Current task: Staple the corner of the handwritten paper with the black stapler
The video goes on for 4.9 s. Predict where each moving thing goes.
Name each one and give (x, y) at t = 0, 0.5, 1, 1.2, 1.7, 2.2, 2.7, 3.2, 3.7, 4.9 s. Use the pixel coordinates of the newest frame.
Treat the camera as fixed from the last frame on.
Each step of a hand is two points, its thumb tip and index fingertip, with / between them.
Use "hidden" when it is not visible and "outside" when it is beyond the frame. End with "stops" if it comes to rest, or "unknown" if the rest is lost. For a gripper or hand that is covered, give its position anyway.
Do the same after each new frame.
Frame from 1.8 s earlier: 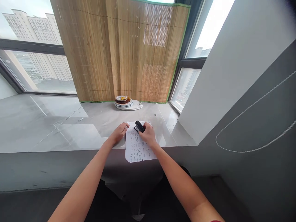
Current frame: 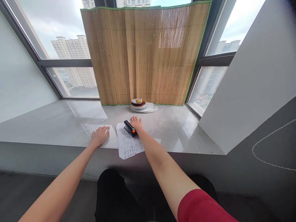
black stapler: (130, 129) (130, 129) (130, 129) (130, 129) (151, 127) (152, 128) (152, 128) (151, 127) (147, 127) (151, 125)
handwritten paper: (129, 141) (151, 140) (152, 138) stops
left hand: (107, 131)/(109, 128) (107, 132)/(110, 129) (144, 133)/(146, 129) (143, 133)/(145, 129) (142, 132)/(144, 128) (141, 132)/(143, 129) (139, 133)/(141, 128) (136, 124)/(136, 120) (134, 125)/(137, 122) (135, 125)/(136, 125)
right hand: (130, 122)/(132, 117) (150, 122)/(153, 118) (158, 120)/(156, 117) (157, 121)/(154, 120) (156, 129)/(152, 125) unknown

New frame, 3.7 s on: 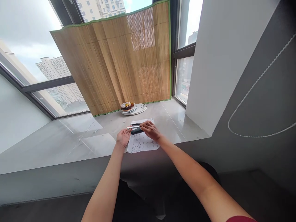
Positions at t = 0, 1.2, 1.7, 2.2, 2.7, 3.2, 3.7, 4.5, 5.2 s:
black stapler: (137, 128) (140, 126) (145, 126) (145, 126) (145, 126) (145, 126) (145, 126) (144, 125) (147, 118)
left hand: (125, 129)/(127, 126) (126, 129)/(126, 129) (117, 127)/(125, 128) (124, 126)/(128, 131) (128, 128)/(130, 133) (127, 126)/(127, 126) (125, 122)/(127, 122) (131, 114)/(132, 118) (138, 117)/(139, 118)
right hand: (143, 128)/(140, 131) (140, 128)/(137, 129) (130, 136)/(126, 140) (152, 117)/(150, 116) (157, 115)/(156, 114) (158, 119)/(155, 120) (154, 120)/(153, 120) (144, 127)/(138, 122) (147, 119)/(142, 115)

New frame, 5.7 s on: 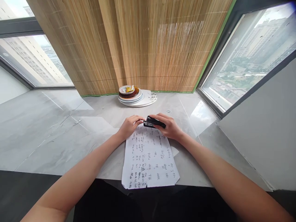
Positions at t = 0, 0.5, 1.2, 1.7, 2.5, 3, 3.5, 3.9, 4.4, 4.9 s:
black stapler: (155, 122) (158, 121) (149, 130) (170, 128) (154, 131) (154, 131) (154, 131) (152, 129) (160, 120) (169, 120)
handwritten paper: (149, 155) (149, 155) (149, 155) (170, 150) (127, 147) (148, 154) (151, 155) (151, 155) (151, 155) (146, 158)
left hand: (144, 121)/(146, 121) (143, 122)/(144, 120) (141, 126)/(140, 117) (110, 99)/(111, 112) (93, 102)/(97, 116) (114, 103)/(112, 115) (141, 127)/(144, 124) (140, 127)/(141, 125) (136, 126)/(142, 126) (145, 130)/(147, 128)
right hand: (155, 124)/(149, 116) (157, 124)/(151, 117) (148, 133)/(141, 125) (168, 129)/(167, 125) (129, 118)/(129, 111) (150, 120)/(148, 112) (155, 112)/(156, 117) (152, 137)/(151, 130) (162, 125)/(157, 120) (172, 123)/(169, 121)

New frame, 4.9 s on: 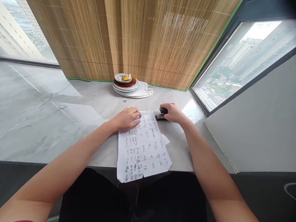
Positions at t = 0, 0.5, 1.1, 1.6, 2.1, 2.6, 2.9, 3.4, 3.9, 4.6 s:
black stapler: (162, 113) (159, 116) (161, 110) (150, 113) (146, 123) (146, 123) (146, 123) (146, 123) (148, 114) (146, 105)
handwritten paper: (142, 146) (136, 148) (150, 140) stops
left hand: (140, 121)/(142, 119) (144, 129)/(152, 124) (144, 128)/(150, 123) (139, 121)/(143, 116) (135, 117)/(143, 114) (132, 103)/(135, 103) (121, 92)/(129, 98) (117, 89)/(126, 96) (124, 94)/(134, 98) (128, 103)/(136, 102)
right hand: (166, 116)/(164, 114) (158, 118)/(155, 116) (158, 112)/(156, 109) (146, 113)/(144, 109) (150, 113)/(145, 108) (156, 122)/(150, 118) (157, 123)/(151, 119) (155, 119)/(149, 114) (147, 119)/(141, 109) (146, 115)/(139, 110)

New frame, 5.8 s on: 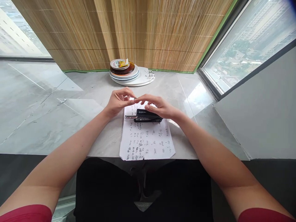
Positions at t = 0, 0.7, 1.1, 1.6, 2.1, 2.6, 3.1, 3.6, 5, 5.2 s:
black stapler: (148, 115) (149, 116) (149, 116) (146, 115) (150, 101) (150, 103) (150, 103) (156, 102) (162, 101) (159, 101)
left hand: (138, 102)/(133, 98) (127, 98)/(128, 95) (127, 92)/(128, 92) (135, 95)/(135, 93) (143, 104)/(141, 101) (143, 106)/(141, 103) (144, 108)/(142, 105) (143, 107)/(142, 102) (142, 117)/(152, 113) (143, 117)/(153, 113)
right hand: (144, 107)/(134, 103) (164, 94)/(161, 92) (165, 93)/(162, 91) (145, 121)/(142, 113) (150, 105)/(147, 99) (149, 106)/(145, 100) (148, 107)/(145, 101) (151, 106)/(148, 100) (156, 104)/(153, 100) (151, 103)/(149, 102)

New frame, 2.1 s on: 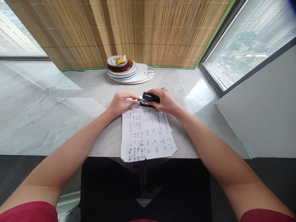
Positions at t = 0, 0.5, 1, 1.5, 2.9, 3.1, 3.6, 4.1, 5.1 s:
black stapler: (150, 99) (150, 101) (149, 101) (156, 99) (162, 98) (158, 98) (156, 100) (154, 102) (158, 88)
left hand: (141, 102)/(139, 99) (142, 104)/(140, 101) (143, 106)/(141, 103) (142, 105)/(141, 100) (141, 115)/(151, 112) (142, 115)/(152, 112) (139, 115)/(153, 112) (139, 115)/(152, 112) (136, 111)/(147, 107)
right hand: (149, 103)/(146, 97) (148, 104)/(143, 98) (147, 106)/(144, 99) (150, 104)/(147, 98) (155, 102)/(152, 97) (150, 101)/(148, 101) (149, 102)/(147, 103) (150, 103)/(149, 106) (154, 88)/(159, 91)

